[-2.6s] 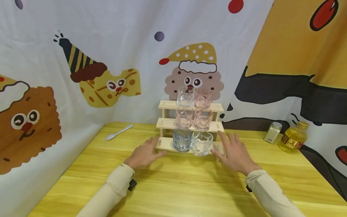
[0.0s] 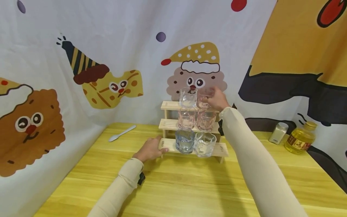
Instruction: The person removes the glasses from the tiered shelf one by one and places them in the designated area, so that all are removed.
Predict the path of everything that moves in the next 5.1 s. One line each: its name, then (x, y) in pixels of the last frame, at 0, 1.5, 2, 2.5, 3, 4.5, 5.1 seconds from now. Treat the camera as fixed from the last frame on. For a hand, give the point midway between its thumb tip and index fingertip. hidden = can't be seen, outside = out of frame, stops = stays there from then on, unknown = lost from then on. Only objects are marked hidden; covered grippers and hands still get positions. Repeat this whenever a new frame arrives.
pink glass tumbler: (205, 99) (232, 106) (238, 117) (240, 129) (236, 134) (231, 133) (231, 133)
right hand: (208, 94) (235, 99) (242, 110) (243, 123) (238, 129) (239, 126) (230, 110)

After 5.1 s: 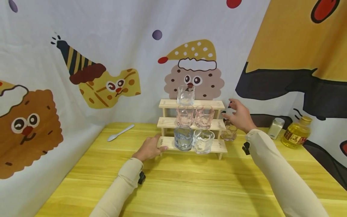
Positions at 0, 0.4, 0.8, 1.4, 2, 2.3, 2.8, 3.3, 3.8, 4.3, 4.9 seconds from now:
clear glass tumbler: (186, 96) (186, 96) (186, 96) (186, 96) (186, 96) (186, 96) (186, 96) (186, 96) (194, 93) (207, 95) (223, 101)
right hand: (228, 107) (219, 100) (214, 95) (205, 94) (195, 91) (191, 92) (189, 91) (190, 89) (197, 86) (210, 89) (226, 95)

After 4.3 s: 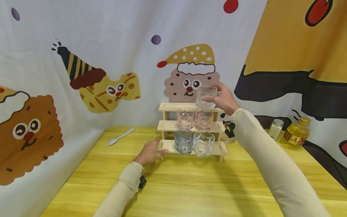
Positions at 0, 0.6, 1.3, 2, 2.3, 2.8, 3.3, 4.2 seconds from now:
clear glass tumbler: (206, 98) (222, 104) (238, 112) (246, 122) (250, 126) (252, 131) (251, 133) (250, 135)
right hand: (208, 91) (225, 97) (241, 105) (250, 115) (253, 119) (257, 125) (255, 129) (255, 131)

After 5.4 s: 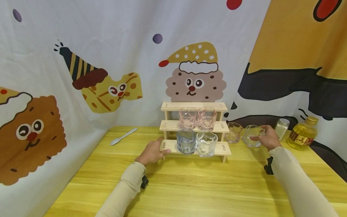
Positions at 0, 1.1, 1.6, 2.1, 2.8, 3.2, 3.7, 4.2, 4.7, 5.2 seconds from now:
pink glass tumbler: (206, 119) (206, 119) (206, 119) (206, 119) (206, 119) (206, 119) (206, 119) (206, 119) (213, 117) (227, 119)
right hand: (259, 132) (257, 132) (257, 131) (257, 123) (226, 114) (214, 115) (210, 114) (210, 113) (216, 111) (231, 114)

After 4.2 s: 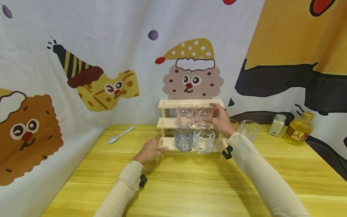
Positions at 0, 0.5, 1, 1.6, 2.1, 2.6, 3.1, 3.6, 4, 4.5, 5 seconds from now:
pink glass tumbler: (203, 116) (210, 114) (224, 116) (237, 123) (241, 128) (239, 136) (237, 141) (236, 142) (234, 142) stops
right hand: (208, 111) (214, 108) (228, 111) (242, 116) (246, 122) (244, 132) (241, 136) (239, 138) (238, 137) (239, 135) (231, 122)

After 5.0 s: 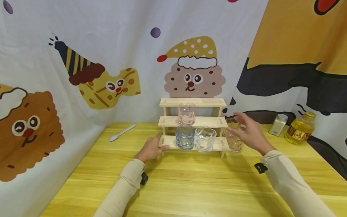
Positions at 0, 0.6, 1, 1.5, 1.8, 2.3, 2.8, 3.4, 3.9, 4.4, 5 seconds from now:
pink glass tumbler: (186, 114) (186, 114) (186, 114) (187, 114) (187, 114) (187, 114) (190, 109) (202, 112) (218, 117) (237, 124) (257, 135)
right hand: (232, 121) (211, 113) (201, 112) (190, 109) (188, 108) (187, 108) (191, 103) (204, 104) (221, 110) (240, 116) (262, 128)

